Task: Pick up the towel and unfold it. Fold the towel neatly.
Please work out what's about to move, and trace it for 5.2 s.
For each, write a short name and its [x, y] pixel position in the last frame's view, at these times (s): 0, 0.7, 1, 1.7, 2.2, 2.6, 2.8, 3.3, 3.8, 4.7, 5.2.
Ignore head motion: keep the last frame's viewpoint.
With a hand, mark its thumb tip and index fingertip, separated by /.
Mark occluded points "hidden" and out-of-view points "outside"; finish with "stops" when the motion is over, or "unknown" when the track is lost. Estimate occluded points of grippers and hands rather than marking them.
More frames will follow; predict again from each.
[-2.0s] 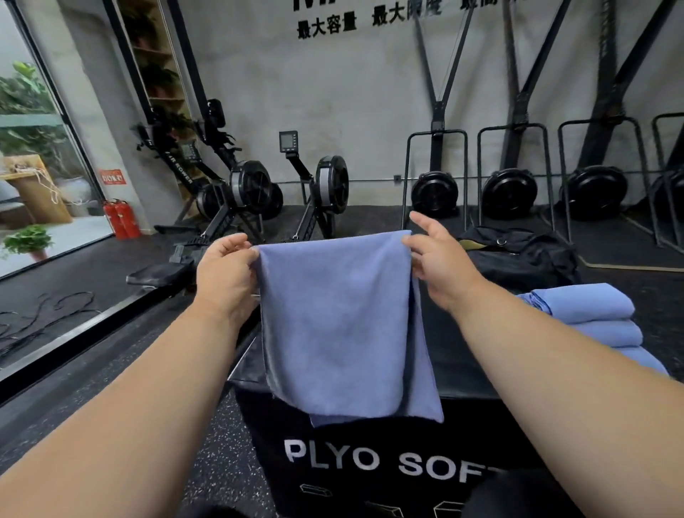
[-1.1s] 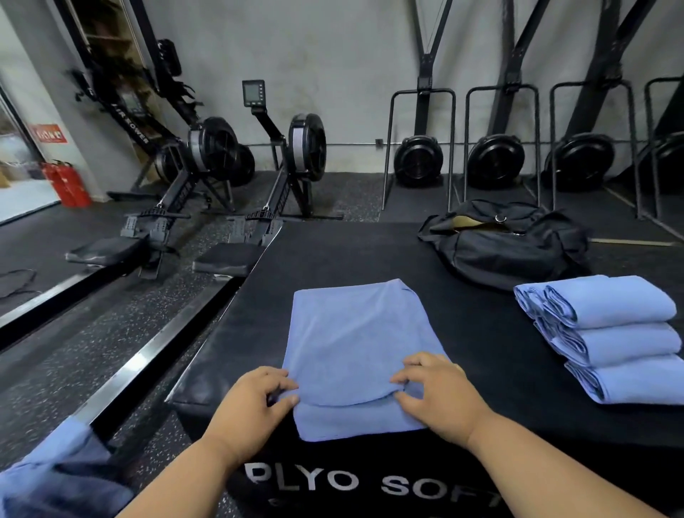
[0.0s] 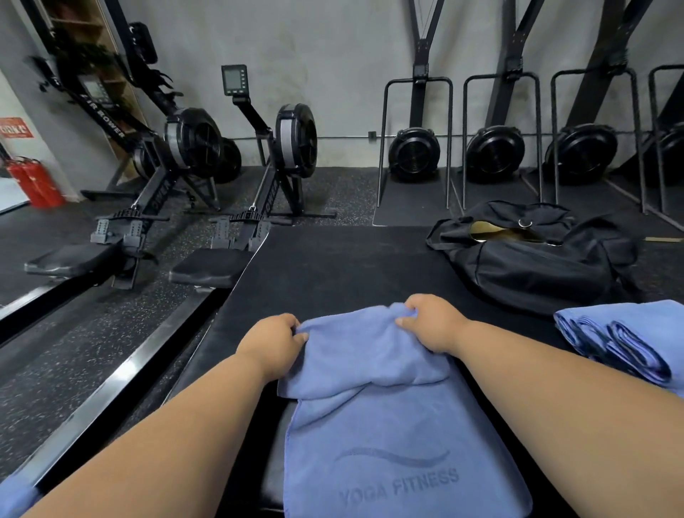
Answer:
blue microfiber towel: [383, 406] [390, 490] [396, 468] [387, 399] [390, 404] [381, 430] [386, 450] [402, 502] [348, 208] [338, 278] [363, 421]
left hand: [302, 330]/[297, 337] [292, 494]/[291, 498] [286, 391]/[281, 410] [328, 316]/[329, 306] [328, 314]/[331, 321] [317, 338]/[315, 345] [307, 392]/[317, 382] [258, 413]/[251, 384] [197, 121]/[200, 122] [188, 161]/[175, 170] [241, 495]/[259, 492]
right hand: [400, 319]/[412, 320] [474, 501]/[467, 452] [487, 384]/[483, 385] [447, 319]/[448, 325] [450, 325]/[451, 332] [481, 383]/[476, 378] [503, 402]/[463, 379] [538, 364]/[505, 362] [556, 99]/[540, 92] [519, 167]/[522, 160] [482, 502]/[476, 515]

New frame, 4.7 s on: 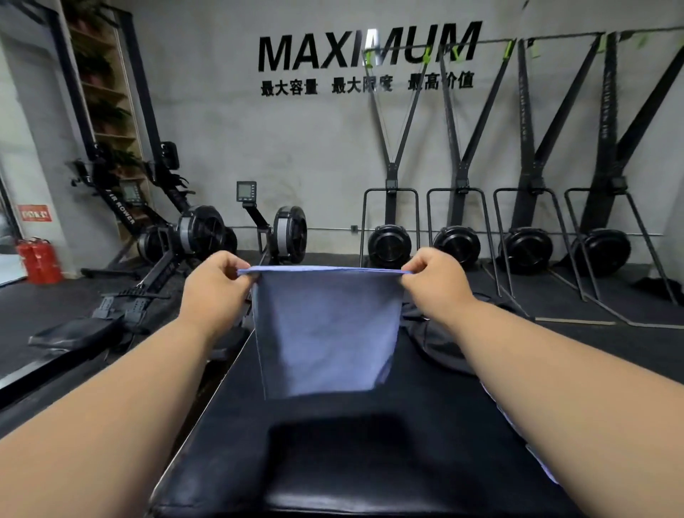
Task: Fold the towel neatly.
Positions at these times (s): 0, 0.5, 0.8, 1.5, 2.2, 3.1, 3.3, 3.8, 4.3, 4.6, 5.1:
blue microfiber towel: [325, 331] [338, 435] [339, 436] [337, 437] [337, 438] [339, 436] [340, 435] [339, 435] [339, 436] [339, 440] [337, 467]
left hand: [255, 273]/[249, 277] [253, 491]/[266, 485] [258, 488]/[272, 472] [265, 477]/[258, 494] [264, 467]/[259, 490] [267, 440]/[254, 479] [267, 453]/[255, 490] [262, 462]/[258, 489] [273, 472]/[267, 489] [262, 468]/[262, 489] [286, 470]/[262, 461]
right hand: [409, 279]/[407, 277] [416, 492]/[409, 495] [414, 493]/[406, 483] [403, 483]/[418, 492] [414, 483]/[425, 497] [412, 478]/[423, 493] [411, 478]/[423, 493] [414, 478]/[426, 494] [405, 488]/[416, 489] [409, 496]/[418, 503] [388, 484]/[395, 478]

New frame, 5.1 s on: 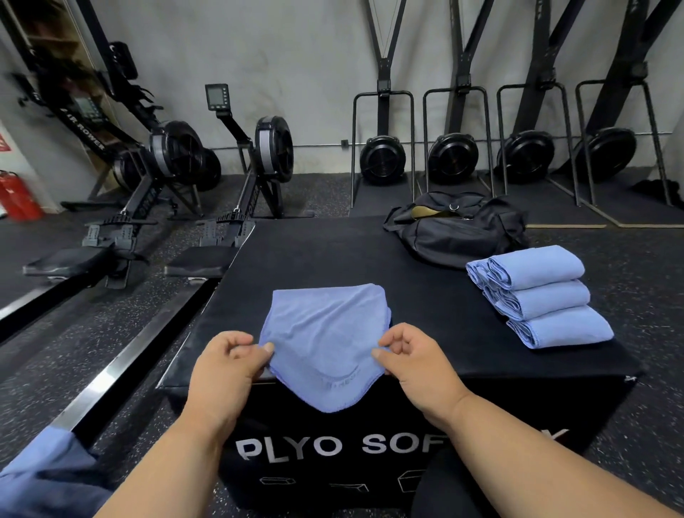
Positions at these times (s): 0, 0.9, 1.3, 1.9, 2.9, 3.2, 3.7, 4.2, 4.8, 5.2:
blue microfiber towel: [326, 342] [298, 450] [287, 473] [242, 365] [258, 352] [278, 354] [262, 376] [258, 382] [222, 369] [223, 362]
left hand: [277, 345]/[255, 342] [295, 384]/[275, 359] [273, 390]/[262, 348] [226, 273]/[238, 240] [173, 260]/[191, 235] [199, 270]/[220, 245] [237, 265]/[254, 242] [196, 287]/[238, 266] [161, 256]/[184, 223] [137, 264]/[153, 236]
right hand: [374, 353]/[381, 348] [303, 379]/[292, 367] [294, 398]/[290, 378] [322, 408]/[326, 409] [373, 393]/[383, 394] [386, 405]/[391, 401] [348, 394]/[336, 371] [310, 409]/[295, 382] [298, 439]/[314, 432] [331, 409]/[334, 415]

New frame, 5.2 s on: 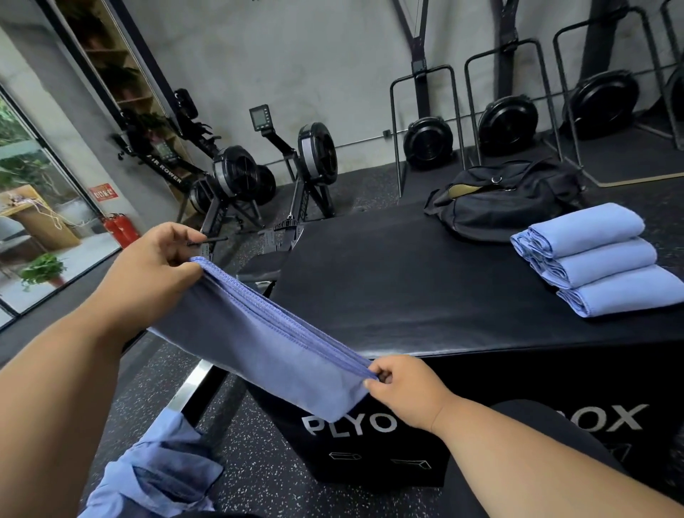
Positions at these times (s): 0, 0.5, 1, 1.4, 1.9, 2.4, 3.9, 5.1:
blue microfiber towel: [267, 342] [332, 342] [369, 310] [371, 315] [379, 317] [368, 317] [347, 315] [344, 317]
left hand: [195, 269]/[202, 246] [227, 319]/[232, 299] [292, 297]/[288, 296] [366, 302]/[363, 294] [342, 314]/[322, 298] [311, 330]/[300, 310] [309, 361]/[312, 337] [318, 344]/[317, 350]
right hand: [368, 382]/[371, 387] [436, 305]/[443, 317] [445, 256]/[456, 268] [381, 307]/[378, 286] [422, 305]/[427, 282] [431, 307]/[445, 312] [343, 373]/[336, 358] [379, 347]/[385, 356]

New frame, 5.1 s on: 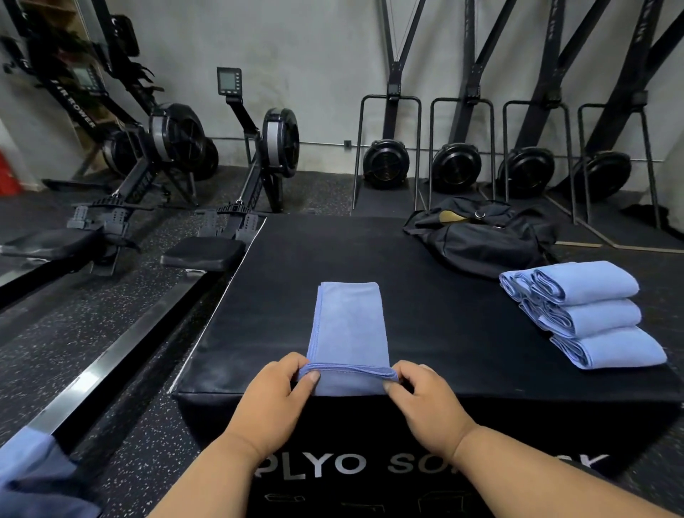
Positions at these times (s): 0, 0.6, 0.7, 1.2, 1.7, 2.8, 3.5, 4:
left hand: [313, 370]/[310, 378] [316, 352]/[311, 367] [316, 348]/[311, 362] [318, 355]/[307, 345] [335, 384]/[334, 354] [325, 355]/[318, 341] [331, 378]/[330, 343] [323, 355]/[318, 357]
right hand: [388, 381]/[397, 395] [379, 369]/[391, 387] [381, 366]/[396, 390] [379, 365]/[401, 392] [381, 361]/[392, 361] [383, 356]/[394, 370] [382, 378]/[370, 352] [391, 356]/[391, 334]

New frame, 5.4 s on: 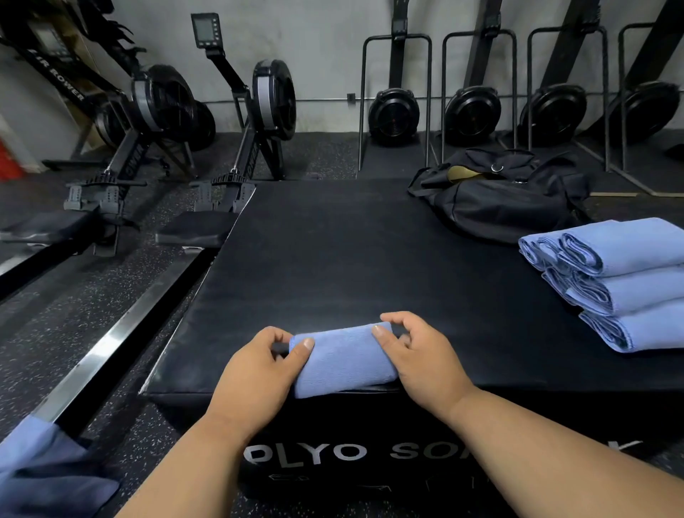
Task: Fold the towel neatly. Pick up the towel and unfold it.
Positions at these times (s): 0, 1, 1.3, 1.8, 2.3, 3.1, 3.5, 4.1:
blue microfiber towel: [342, 359] [353, 352] [343, 355] [372, 346] [494, 289] [507, 266] [500, 265] [500, 265]
left hand: [305, 338]/[295, 343] [334, 346]/[329, 323] [316, 346]/[304, 327] [342, 352]/[327, 369] [473, 292]/[450, 280] [486, 244]/[483, 256] [425, 302]/[425, 305] [136, 475]/[146, 475]
right hand: [380, 328]/[380, 324] [368, 333]/[362, 302] [375, 342]/[363, 319] [410, 335]/[422, 342] [542, 302]/[549, 284] [523, 315]/[519, 326] [506, 321]/[514, 335] [330, 418]/[334, 436]

